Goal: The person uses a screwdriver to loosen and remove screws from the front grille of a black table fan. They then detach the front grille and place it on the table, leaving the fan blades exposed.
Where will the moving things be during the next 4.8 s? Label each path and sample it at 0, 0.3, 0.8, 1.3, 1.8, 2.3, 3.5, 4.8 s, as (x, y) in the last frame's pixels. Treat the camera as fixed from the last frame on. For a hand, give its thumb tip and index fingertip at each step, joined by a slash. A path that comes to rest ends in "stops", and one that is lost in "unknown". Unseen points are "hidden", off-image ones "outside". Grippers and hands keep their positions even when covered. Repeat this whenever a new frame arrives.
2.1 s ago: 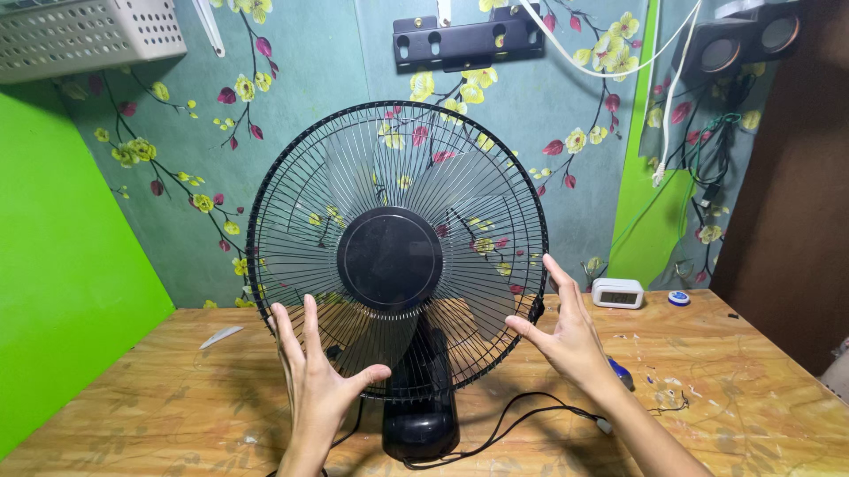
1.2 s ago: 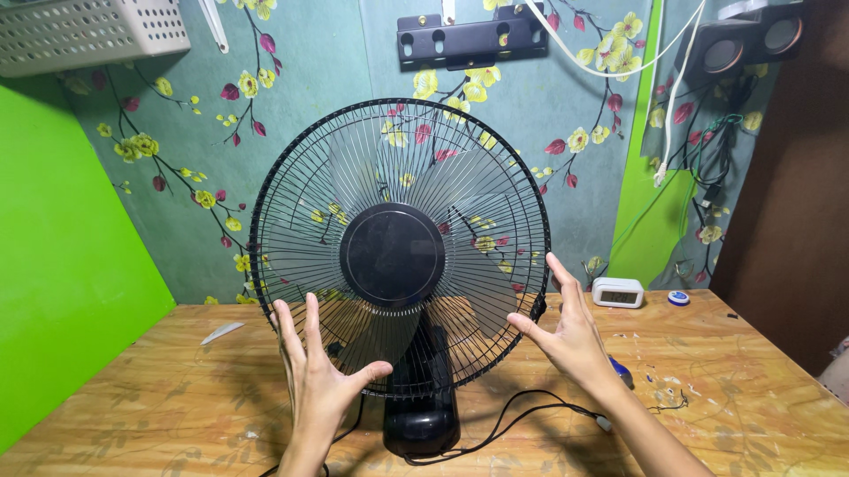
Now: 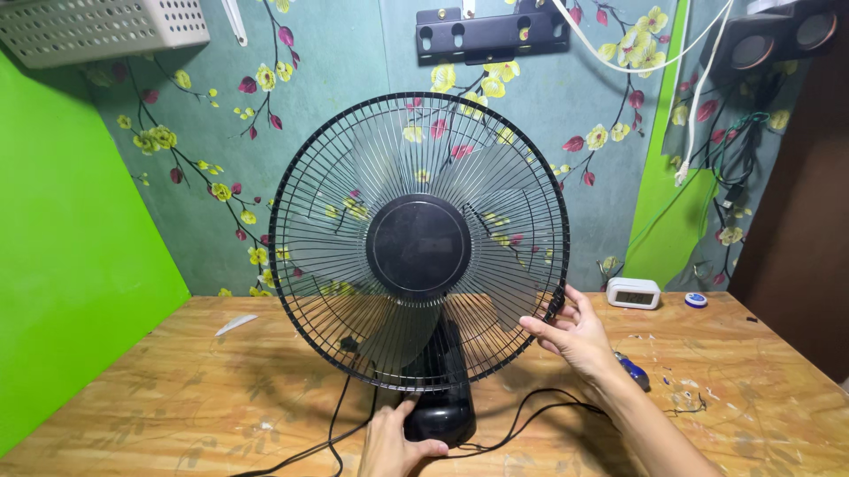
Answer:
stubby blue-handled screwdriver: (634, 372) (634, 372) (634, 372) (634, 372) (613, 356) (596, 343) (558, 290) (535, 298)
left hand: (446, 451)/(413, 394) (444, 431)/(416, 372) (428, 411)/(414, 373) (467, 387)/(412, 314) (453, 378)/(420, 321) (484, 377)/(485, 376) (479, 364)/(484, 365) (486, 344)/(490, 345)
right hand: (527, 322)/(559, 286) (525, 318)/(558, 281) (508, 330)/(543, 296) (465, 365)/(495, 335) (562, 370)/(563, 339) (589, 343)/(600, 328) (539, 298)/(551, 278) (528, 293)/(544, 275)

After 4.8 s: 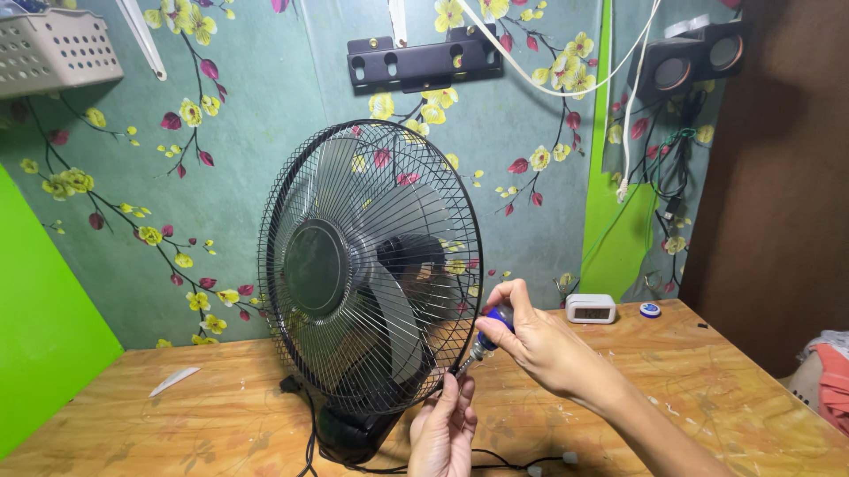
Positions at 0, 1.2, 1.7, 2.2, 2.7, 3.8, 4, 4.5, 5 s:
right hand: (484, 324)/(499, 303) (489, 339)/(493, 316) (488, 341)/(490, 320) (484, 320)/(504, 309) (486, 333)/(494, 309) (487, 315)/(501, 303) (487, 311)/(505, 306) (482, 339)/(484, 303) (473, 328)/(486, 308)

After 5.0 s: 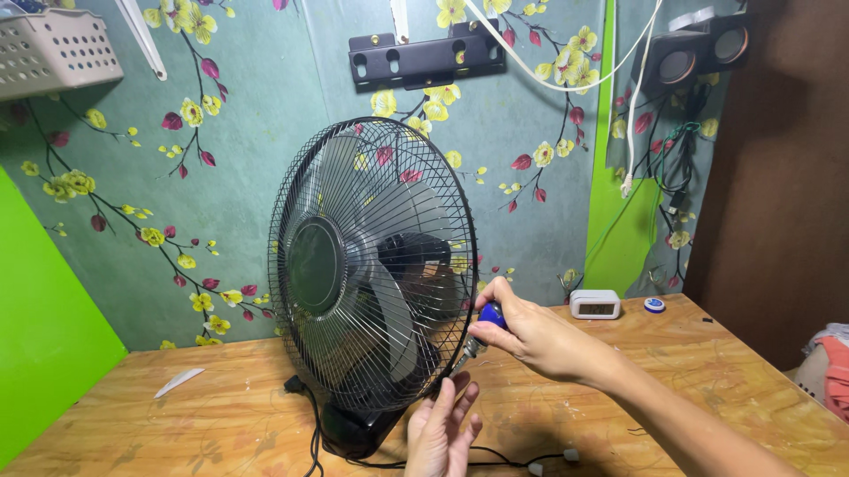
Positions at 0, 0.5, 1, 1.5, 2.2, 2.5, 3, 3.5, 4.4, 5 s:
left hand: (444, 382)/(452, 377) (438, 383)/(451, 378) (435, 391)/(446, 391) (442, 387)/(451, 387) (448, 381)/(453, 381) (431, 390)/(439, 391) (438, 385)/(447, 387) (437, 387)/(444, 389) (441, 370)/(446, 372) (431, 400)/(438, 401)
right hand: (474, 325)/(487, 306) (467, 315)/(505, 305) (479, 353)/(477, 321) (483, 340)/(481, 322) (479, 329)/(495, 316) (476, 342)/(474, 320) (484, 341)/(486, 306) (479, 351)/(479, 316) (473, 334)/(492, 319) (479, 348)/(486, 323)

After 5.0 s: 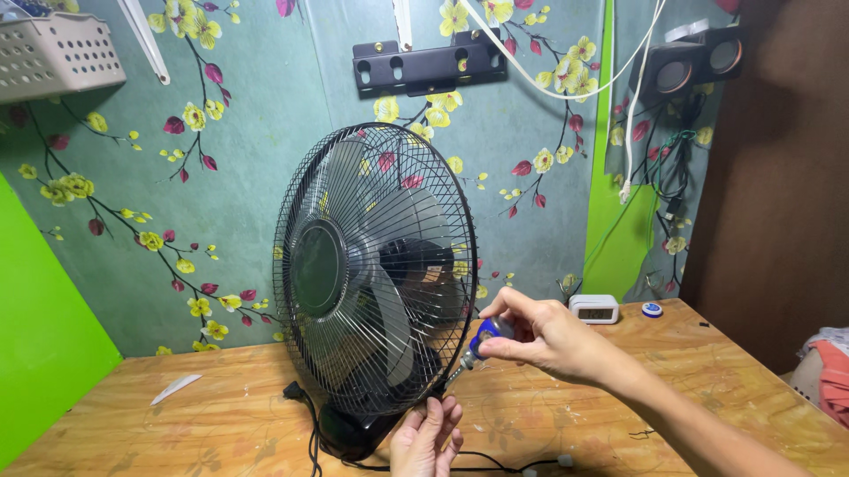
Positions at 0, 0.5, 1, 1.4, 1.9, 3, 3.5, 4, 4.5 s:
left hand: (433, 402)/(440, 403) (435, 396)/(437, 393) (449, 379)/(442, 383) (448, 379)/(448, 385) (428, 412)/(427, 410) (446, 390)/(430, 385) (419, 413)/(425, 411) (425, 410)/(427, 415) (436, 393)/(447, 396)
right hand: (483, 349)/(490, 324) (508, 349)/(485, 326) (505, 355)/(485, 331) (487, 341)/(498, 331) (501, 351)/(479, 327) (500, 353)/(471, 331) (464, 353)/(492, 326) (484, 369)/(474, 329) (499, 370)/(472, 332)

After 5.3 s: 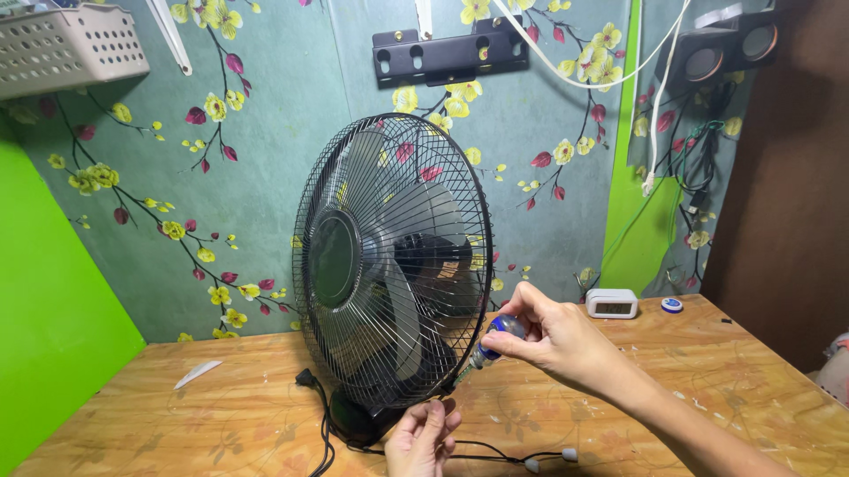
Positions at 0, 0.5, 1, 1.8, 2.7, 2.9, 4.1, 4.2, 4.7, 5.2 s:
left hand: (436, 406)/(438, 405) (431, 404)/(441, 403) (437, 400)/(440, 400) (447, 382)/(459, 381) (438, 400)/(445, 401) (438, 401)/(445, 399) (425, 398)/(438, 396) (431, 399)/(439, 396) (448, 384)/(457, 383) (464, 395)/(453, 386)
right hand: (487, 338)/(511, 321) (509, 355)/(501, 323) (495, 337)/(497, 311) (510, 351)/(493, 321) (489, 340)/(499, 318) (501, 355)/(493, 326) (489, 352)/(503, 324) (490, 357)/(496, 323) (512, 346)/(489, 342) (485, 368)/(496, 323)

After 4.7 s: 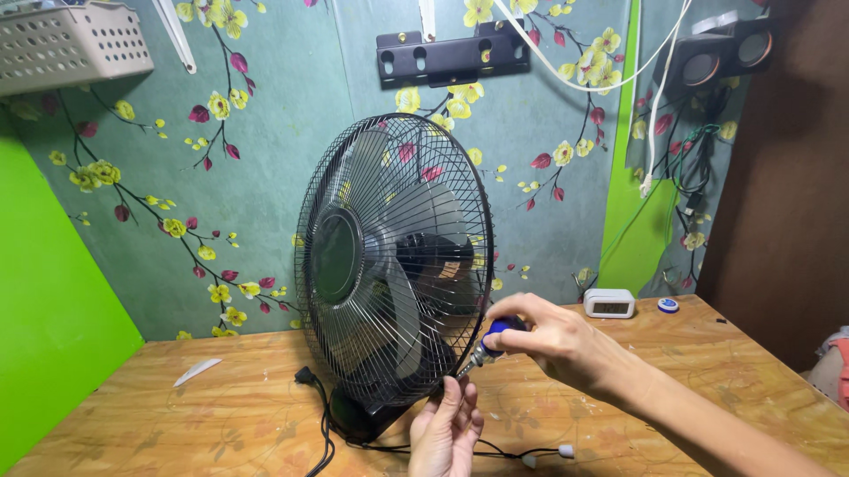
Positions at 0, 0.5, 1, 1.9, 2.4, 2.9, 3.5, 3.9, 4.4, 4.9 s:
left hand: (449, 383)/(457, 382) (464, 393)/(453, 385) (455, 382)/(458, 381) (451, 385)/(448, 385) (467, 400)/(449, 387) (448, 382)/(453, 384) (447, 384)/(453, 387) (449, 382)/(456, 384) (439, 386)/(447, 386) (450, 385)/(456, 384)
right hand: (514, 345)/(491, 340) (487, 366)/(498, 321) (504, 353)/(480, 334) (510, 365)/(493, 337) (488, 354)/(488, 339) (498, 369)/(478, 327) (490, 361)/(492, 346) (480, 367)/(488, 311) (493, 345)/(499, 323) (516, 359)/(489, 327)

